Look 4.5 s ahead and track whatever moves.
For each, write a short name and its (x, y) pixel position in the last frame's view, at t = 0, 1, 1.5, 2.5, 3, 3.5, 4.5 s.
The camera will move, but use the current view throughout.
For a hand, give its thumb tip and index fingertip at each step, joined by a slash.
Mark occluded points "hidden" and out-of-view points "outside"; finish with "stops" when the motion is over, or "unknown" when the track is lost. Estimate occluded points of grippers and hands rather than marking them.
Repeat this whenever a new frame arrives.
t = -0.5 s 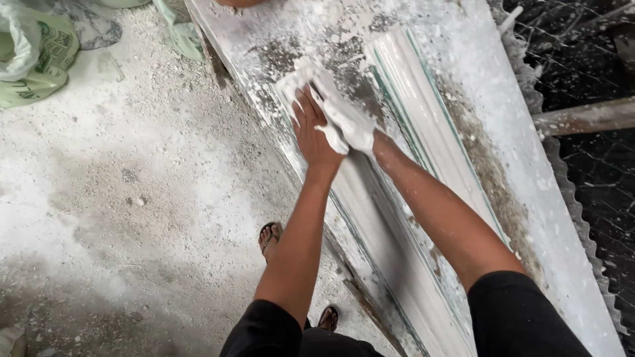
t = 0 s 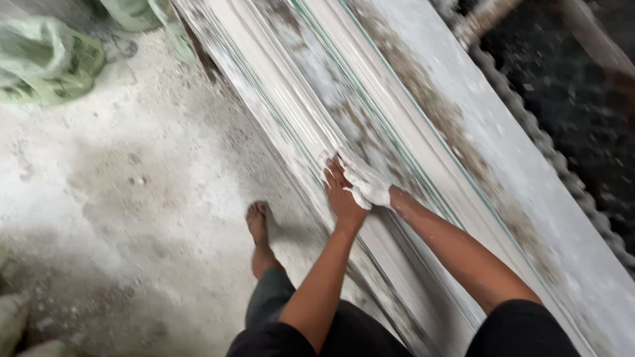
long plaster-filled cornice mold: (316, 139) (316, 139) (316, 139) (316, 139) (316, 139) (316, 139) outside
left hand: (370, 184)/(337, 159) outside outside outside outside outside outside
right hand: (345, 172)/(341, 146) outside outside outside outside outside outside

